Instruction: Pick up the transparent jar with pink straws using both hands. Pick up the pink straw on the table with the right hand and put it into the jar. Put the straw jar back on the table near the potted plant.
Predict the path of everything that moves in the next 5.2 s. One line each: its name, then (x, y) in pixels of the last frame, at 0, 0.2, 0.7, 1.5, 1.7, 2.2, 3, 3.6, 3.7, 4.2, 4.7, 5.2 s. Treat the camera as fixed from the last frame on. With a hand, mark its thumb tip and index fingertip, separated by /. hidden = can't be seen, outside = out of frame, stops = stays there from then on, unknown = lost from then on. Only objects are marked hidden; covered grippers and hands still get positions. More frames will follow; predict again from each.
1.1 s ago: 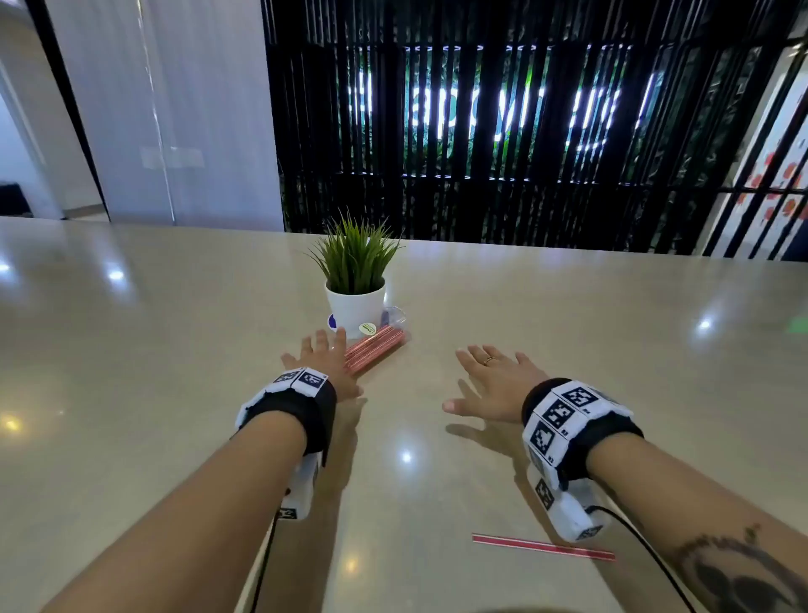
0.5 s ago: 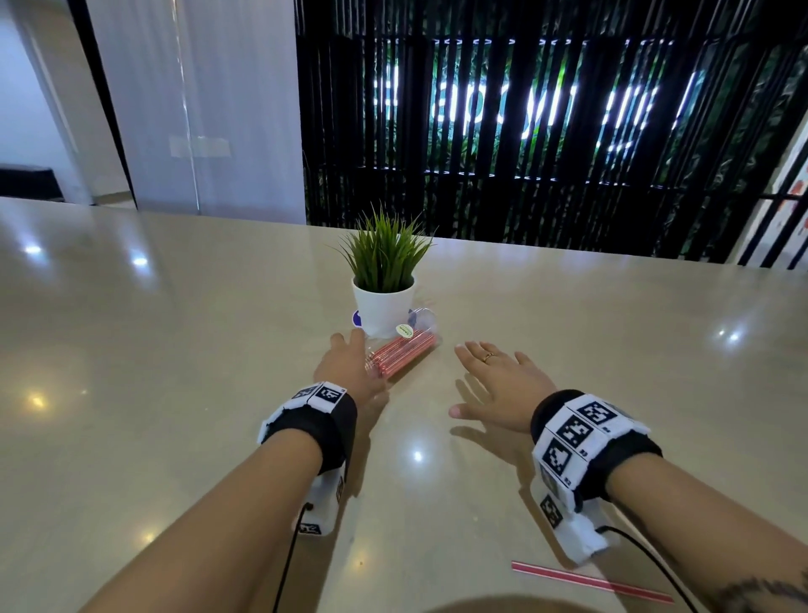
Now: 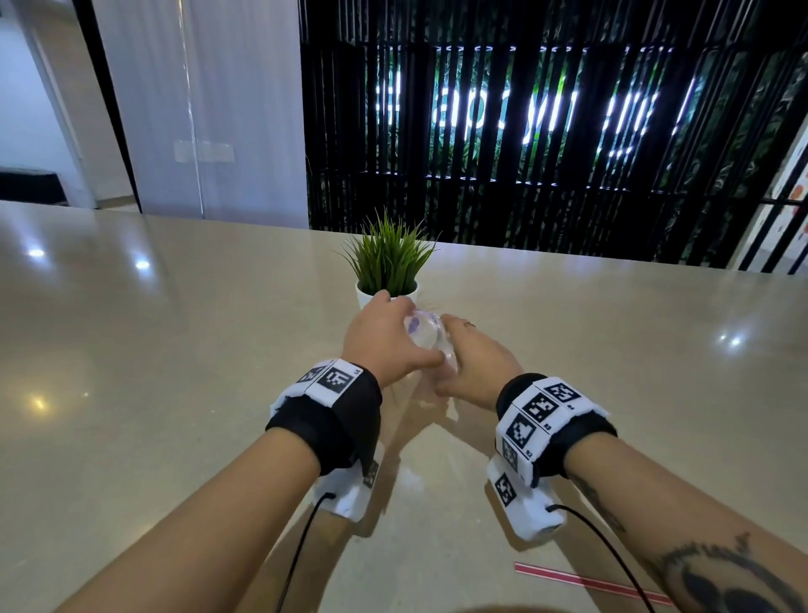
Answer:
transparent jar with pink straws: (429, 348) (446, 356) (472, 384) (490, 417) (491, 425) (489, 424) (494, 423) (503, 408) (506, 407) (526, 403) (518, 349) (471, 313)
single pink straw: (593, 584) (593, 584) (593, 584) (593, 584) (590, 586) (587, 584) (598, 244) (520, 319) hidden hidden hidden hidden
left hand: (446, 353)/(417, 319) (475, 331)/(431, 315) (507, 341)/(469, 304) (532, 326)/(503, 316) (523, 330)/(496, 338) (526, 327)/(492, 323) (532, 335)/(509, 326) (556, 332)/(513, 318) (557, 332)/(525, 312) (577, 322)/(535, 300) (464, 316)/(465, 331) (423, 466)/(419, 424)
right hand: (432, 387)/(434, 323) (434, 371)/(452, 323) (468, 366)/(468, 307) (558, 577)/(569, 550) (554, 585)/(567, 552) (552, 581)/(551, 563) (632, 212)/(644, 219) (517, 284)/(528, 302) (525, 283)/(523, 304) (524, 427)/(534, 345) (492, 376)/(522, 317) (445, 337)/(483, 295)

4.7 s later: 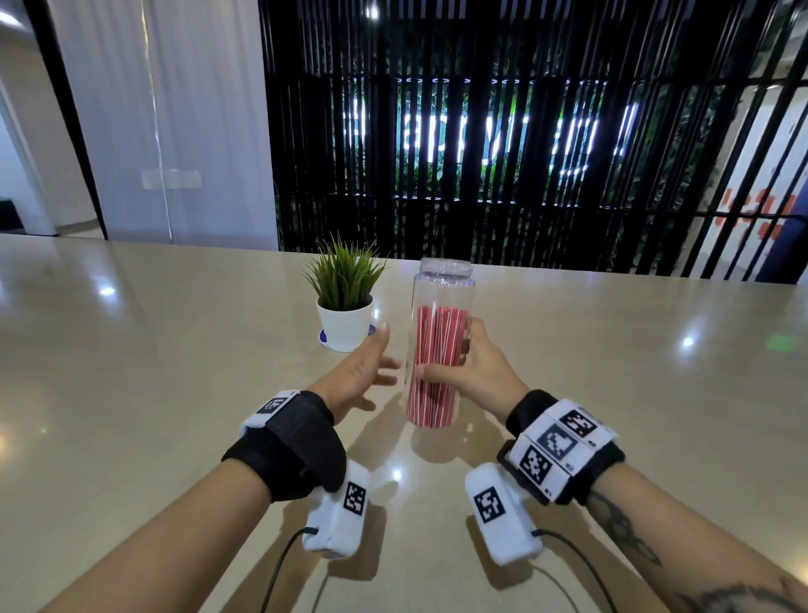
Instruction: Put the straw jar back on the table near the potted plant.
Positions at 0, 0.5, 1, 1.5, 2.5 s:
transparent jar with pink straws: (438, 345) (405, 318) (392, 312) stops
left hand: (391, 319)/(400, 333) (370, 452)/(369, 419) (353, 476)/(352, 441) (352, 478)/(357, 430) (353, 475)/(367, 420)
right hand: (414, 367)/(442, 319) (381, 338)/(416, 303) (370, 329)/(403, 300) (371, 329)/(403, 306) (368, 332)/(399, 307)

